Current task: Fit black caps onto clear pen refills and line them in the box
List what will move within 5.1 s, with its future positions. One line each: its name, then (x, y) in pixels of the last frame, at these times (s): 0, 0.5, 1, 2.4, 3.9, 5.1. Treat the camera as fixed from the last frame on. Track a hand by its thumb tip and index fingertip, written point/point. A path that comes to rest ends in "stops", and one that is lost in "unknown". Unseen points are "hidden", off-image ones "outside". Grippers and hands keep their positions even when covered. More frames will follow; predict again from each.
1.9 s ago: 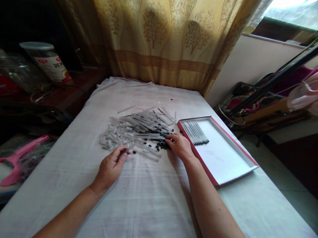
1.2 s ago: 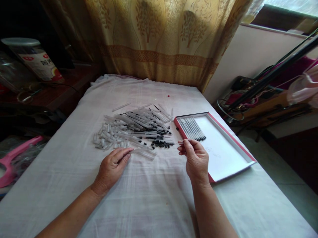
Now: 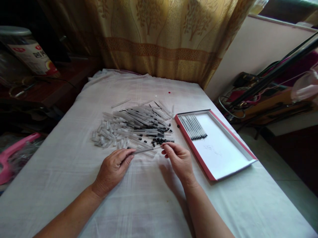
small black end cap: hidden (155, 144) (160, 151) (154, 154) (159, 152) (158, 152)
right hand: (165, 145)/(163, 145) (157, 146)/(152, 143) (161, 151)/(159, 148) (155, 155)/(153, 155) (160, 152)/(157, 152) (159, 152)/(157, 151)

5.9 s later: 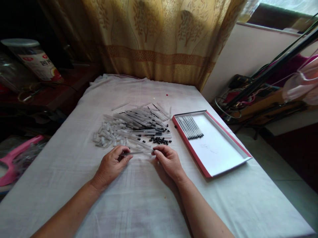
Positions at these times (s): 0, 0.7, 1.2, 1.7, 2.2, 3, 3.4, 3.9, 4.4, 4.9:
clear pen barrel: (137, 153) (138, 156) (141, 157) (143, 159) (153, 153) (158, 141) (148, 144) (145, 142) (143, 145) (143, 145)
small black end cap: (153, 151) (154, 154) (157, 155) (159, 156) (163, 152) (169, 145) (165, 148) (163, 147) hidden hidden
clear pen cap: hidden hidden hidden hidden hidden hidden (128, 140) (126, 141) (132, 146) (133, 148)
right hand: (155, 151)/(153, 150) (154, 150)/(153, 150) (156, 149)/(155, 149) (157, 149)/(156, 149) (167, 143)/(162, 144) (168, 144)/(166, 142) (165, 147)/(161, 146) (163, 147)/(159, 146) (157, 154)/(153, 152) (157, 154)/(152, 153)

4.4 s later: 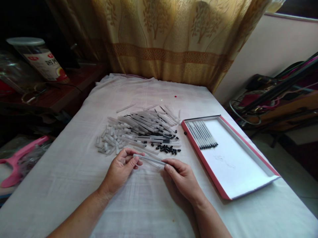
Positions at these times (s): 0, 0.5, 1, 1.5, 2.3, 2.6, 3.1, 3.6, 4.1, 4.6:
clear pen barrel: (150, 159) (150, 159) (151, 158) (218, 129) (213, 133) stops
clear pen cap: (138, 156) (139, 158) (139, 155) (208, 123) hidden hidden hidden hidden hidden hidden
clear pen barrel: hidden hidden hidden (150, 154) (150, 154) (150, 154) (150, 154) (151, 157) (141, 155) (142, 156)
left hand: (141, 156)/(136, 155) (143, 159)/(137, 159) (142, 154)/(138, 152) (143, 156)/(141, 153) (144, 158)/(141, 155) (143, 158)/(142, 155) (142, 158)/(141, 155) (142, 165)/(148, 158) (137, 160)/(138, 155) (137, 160)/(140, 155)
right hand: (165, 166)/(160, 162) (165, 166)/(159, 164) (166, 165)/(160, 163) (225, 134)/(222, 133) (216, 137)/(212, 135) (213, 134)/(212, 131) (160, 143)/(158, 141) (164, 162)/(160, 160) (178, 143)/(176, 142) (179, 146)/(178, 146)

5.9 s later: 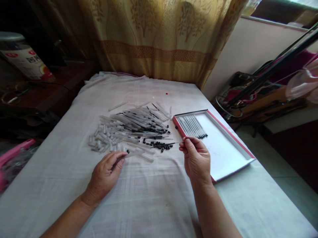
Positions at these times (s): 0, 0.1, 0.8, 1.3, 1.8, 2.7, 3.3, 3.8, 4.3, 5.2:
clear pen barrel: (128, 156) (128, 156) (129, 157) (129, 158) (119, 149) (136, 160) (137, 162) stops
thin pen refill: (169, 144) (164, 146) (159, 149) (137, 153) hidden hidden hidden hidden hidden hidden
small black end cap: (128, 151) (128, 151) (128, 151) (128, 151) (128, 151) (151, 157) (151, 160) (151, 160) (152, 159) (155, 156)
left hand: (123, 160)/(126, 155) (124, 160)/(127, 155) (124, 161)/(127, 157) (126, 163)/(127, 158) (116, 155)/(115, 152) (128, 164)/(130, 160) (129, 166)/(131, 162) (129, 166)/(131, 162) (129, 165)/(131, 162) (127, 164)/(127, 168)
right hand: (186, 140)/(186, 138) (183, 140)/(183, 140) (176, 142)/(176, 141) (145, 150)/(140, 148) (130, 153)/(130, 155) (152, 158)/(149, 154) (153, 159)/(150, 162) (153, 160)/(151, 163) (153, 160)/(151, 160) (156, 157)/(155, 155)

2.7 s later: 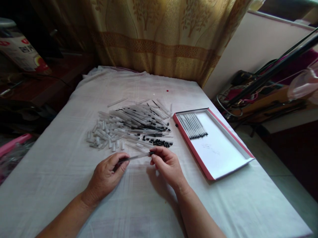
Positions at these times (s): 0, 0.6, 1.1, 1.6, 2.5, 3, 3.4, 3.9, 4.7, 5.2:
clear pen barrel: (135, 157) (137, 158) (136, 158) (136, 158) (137, 158) (137, 157) (137, 158) (142, 161) (159, 149) (148, 157)
small black end cap: (151, 154) (151, 157) (151, 157) (151, 157) (154, 154) (154, 153) (154, 153) (160, 160) hidden hidden
left hand: (127, 161)/(129, 157) (128, 163)/(130, 159) (128, 163)/(130, 159) (128, 162)/(130, 159) (127, 161)/(126, 165) (127, 160)/(125, 165) (127, 160)/(127, 164) (135, 162)/(135, 158) (138, 147)/(138, 144) (131, 155)/(132, 150)
right hand: (152, 156)/(149, 152) (152, 156)/(150, 160) (152, 157)/(151, 160) (153, 157)/(150, 158) (156, 154)/(155, 152) (155, 155)/(155, 152) (155, 155)/(154, 152) (151, 163)/(149, 158) (168, 148)/(166, 148) (162, 154)/(159, 155)

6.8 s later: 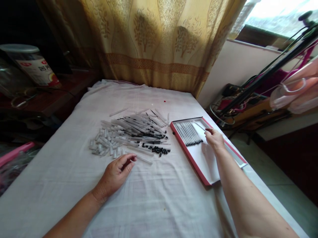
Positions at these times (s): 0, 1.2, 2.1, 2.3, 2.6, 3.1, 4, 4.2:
thin pen refill: hidden hidden hidden hidden (156, 139) (158, 141) (163, 153) (152, 156)
left hand: (133, 163)/(136, 157) (133, 163)/(137, 160) (137, 169)/(141, 162) (135, 168)/(139, 163) (133, 165)/(136, 161) stops
right hand: (206, 132)/(203, 129) (199, 129)/(196, 126) (155, 167)/(151, 167) (160, 153)/(156, 154) (165, 140)/(163, 139) (169, 141)/(168, 140) (177, 146)/(175, 146) (166, 150)/(163, 151)

